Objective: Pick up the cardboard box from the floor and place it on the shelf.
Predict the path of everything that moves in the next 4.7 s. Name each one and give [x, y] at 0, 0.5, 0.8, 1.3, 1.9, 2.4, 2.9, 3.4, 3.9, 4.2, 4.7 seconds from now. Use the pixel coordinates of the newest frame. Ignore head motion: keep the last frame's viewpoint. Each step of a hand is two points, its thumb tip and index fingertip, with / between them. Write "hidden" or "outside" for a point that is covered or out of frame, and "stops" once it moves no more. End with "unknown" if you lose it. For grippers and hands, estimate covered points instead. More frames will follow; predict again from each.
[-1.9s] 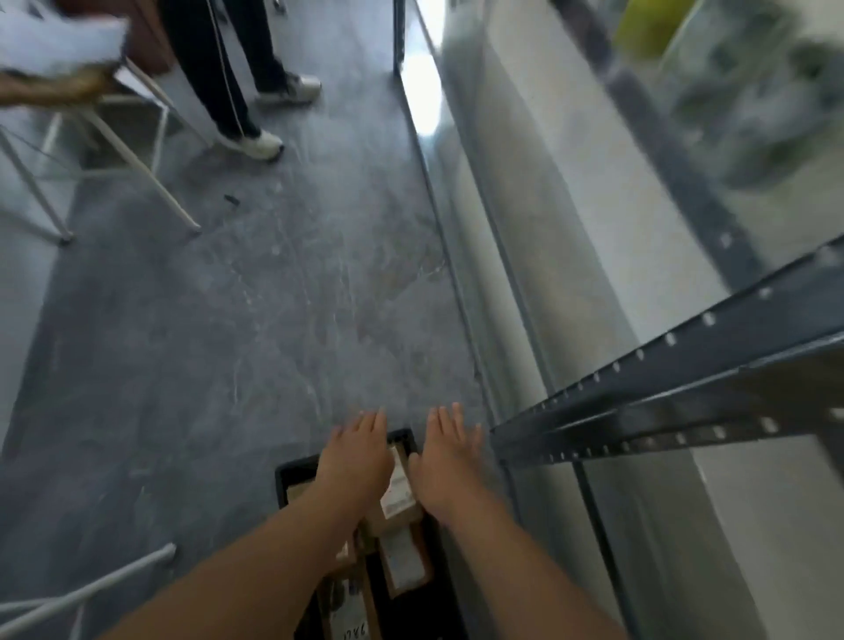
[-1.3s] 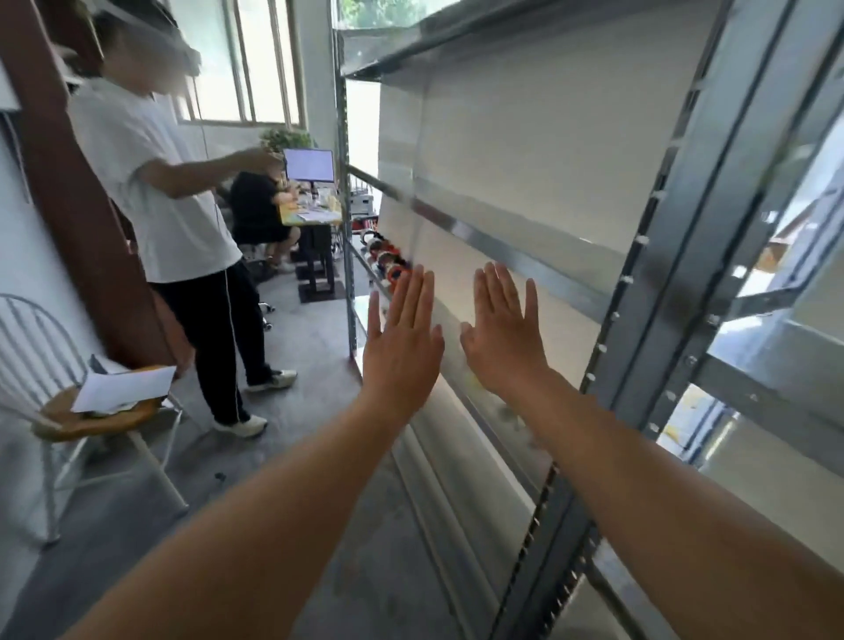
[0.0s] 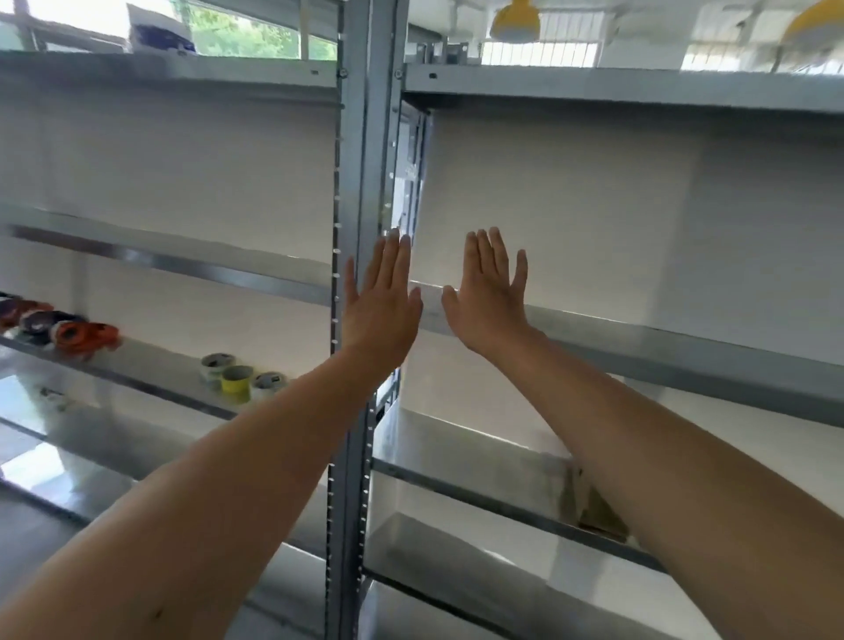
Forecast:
left hand: [414, 284]/[398, 235] [790, 367]/[777, 301] outside outside outside outside unknown
right hand: [445, 281]/[474, 232] [838, 376]/outside outside outside outside unknown

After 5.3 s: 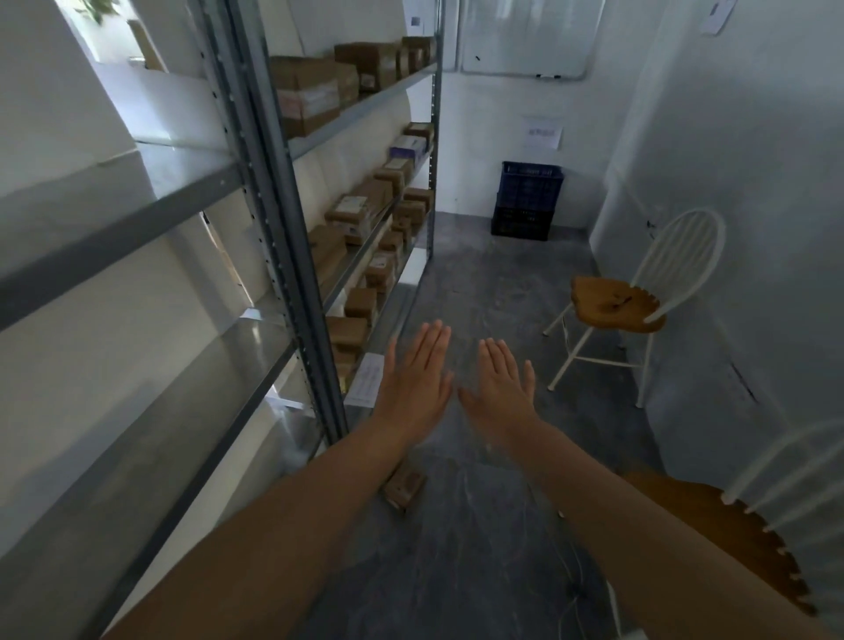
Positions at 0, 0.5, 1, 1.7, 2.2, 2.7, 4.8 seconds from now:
left hand: [449, 368]/[442, 323] [452, 361]/[440, 324] [464, 370]/[451, 338] [407, 337]/[396, 309] [381, 327]/[370, 305] [382, 300]/[370, 282] unknown
right hand: [463, 379]/[488, 338] [484, 367]/[500, 330] [488, 382]/[499, 349] [438, 330]/[451, 300] [408, 335]/[421, 307] [407, 308]/[414, 284] [422, 455]/[422, 453]

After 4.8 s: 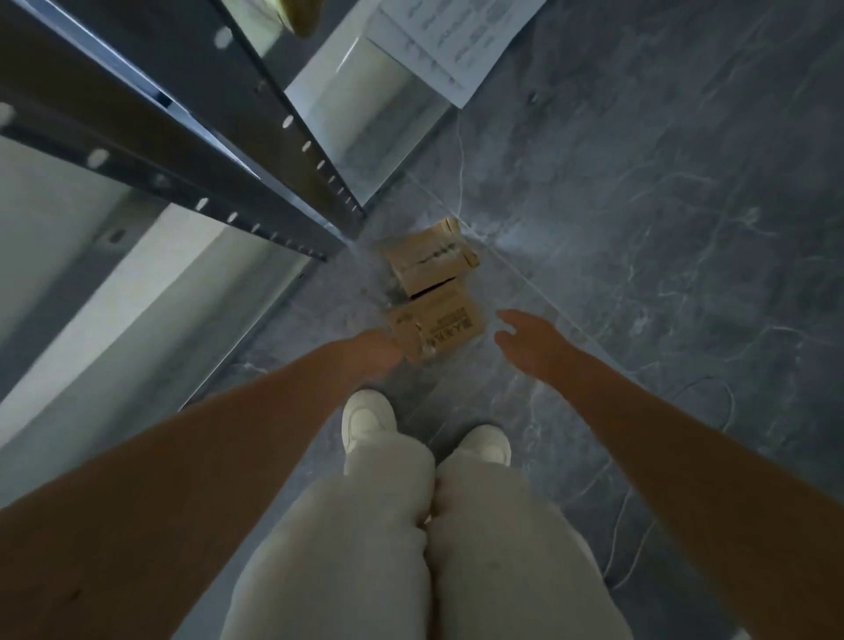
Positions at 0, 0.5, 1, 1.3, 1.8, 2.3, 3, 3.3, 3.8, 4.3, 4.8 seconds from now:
small cardboard box with white and blue label: [437, 323] [438, 326] [589, 306] hidden hidden hidden hidden hidden hidden hidden hidden
right hand: [496, 331]/[501, 312] [484, 335]/[469, 328] outside/[824, 352] unknown

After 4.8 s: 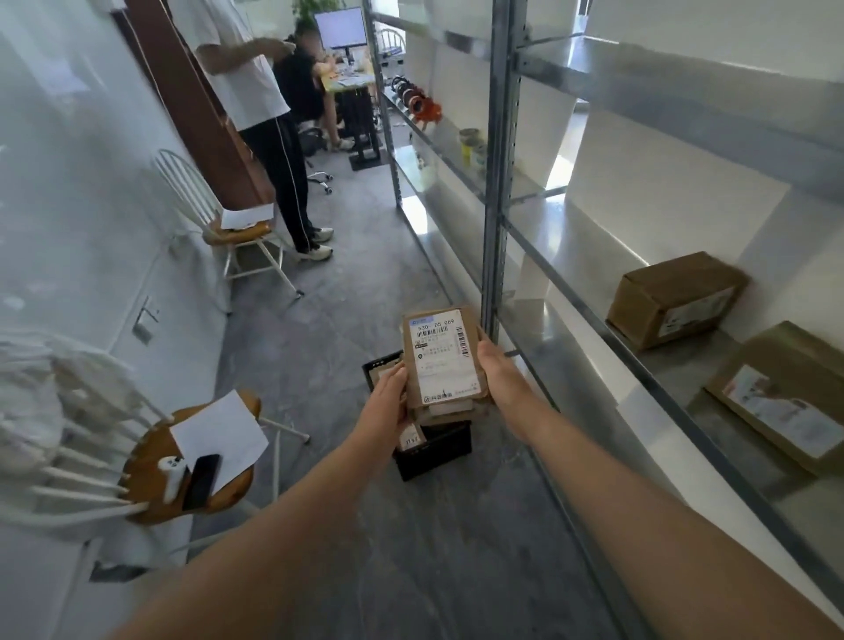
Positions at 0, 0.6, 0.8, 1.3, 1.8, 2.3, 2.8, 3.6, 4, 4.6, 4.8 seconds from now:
small cardboard box with white and blue label: [443, 362] [384, 323] [366, 308] [317, 285] [326, 276] [359, 255] [372, 259] [372, 275] [380, 322] [412, 386] [413, 405]
left hand: [406, 372]/[417, 368] [350, 339]/[364, 330] [333, 323]/[348, 316] [289, 298]/[304, 292] [300, 285]/[310, 280] [335, 261]/[339, 258] [352, 270]/[353, 266] [357, 286]/[363, 285] [367, 326]/[370, 326] [399, 391]/[398, 391] [403, 408]/[401, 410]
right hand: [475, 340]/[457, 332] [411, 306]/[405, 291] [390, 291]/[387, 277] [337, 269]/[336, 255] [346, 261]/[344, 248] [379, 245]/[374, 233] [390, 247]/[384, 238] [377, 265]/[380, 255] [389, 319]/[391, 308] [418, 389]/[418, 375] [422, 405]/[420, 394]

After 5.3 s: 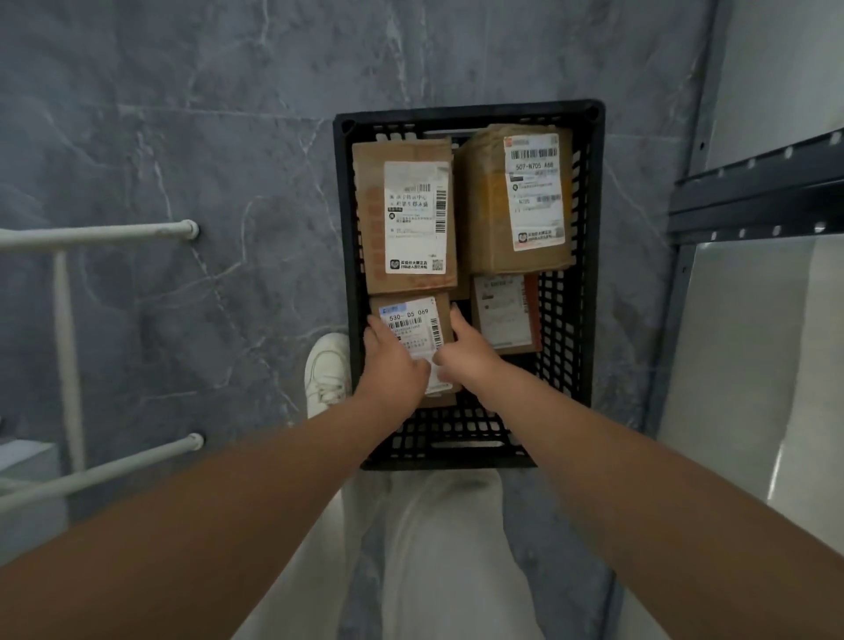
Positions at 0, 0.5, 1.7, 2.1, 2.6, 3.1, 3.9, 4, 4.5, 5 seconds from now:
small cardboard box with white and blue label: [414, 343] [442, 352] hidden hidden hidden hidden hidden hidden hidden hidden
left hand: [421, 359]/[380, 315] [442, 335]/[415, 263] unknown
right hand: [439, 356]/[442, 300] [449, 300]/[444, 273] unknown

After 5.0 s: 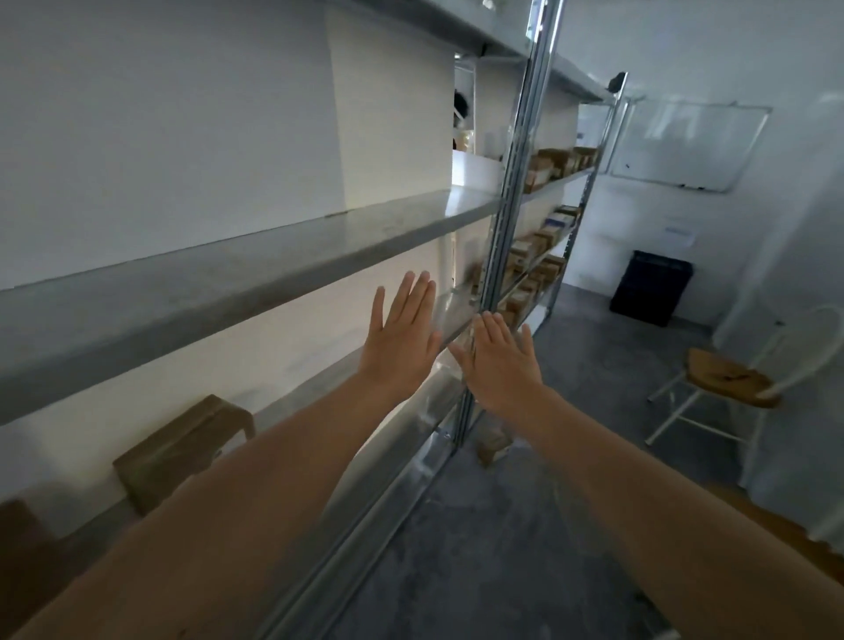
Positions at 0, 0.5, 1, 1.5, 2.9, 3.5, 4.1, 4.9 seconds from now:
left hand: [438, 324]/[429, 279] [563, 315]/[559, 275] [632, 336]/[625, 300] [615, 321]/[611, 287] [561, 302]/[558, 279] [594, 302]/[587, 282] [605, 306]/[601, 287] [555, 298]/[552, 283]
right hand: [455, 342]/[479, 311] [582, 339]/[600, 303] [659, 352]/[677, 321] [637, 344]/[653, 313] [578, 310]/[592, 290] [610, 303]/[622, 286] [616, 315]/[629, 297] [558, 302]/[570, 288]

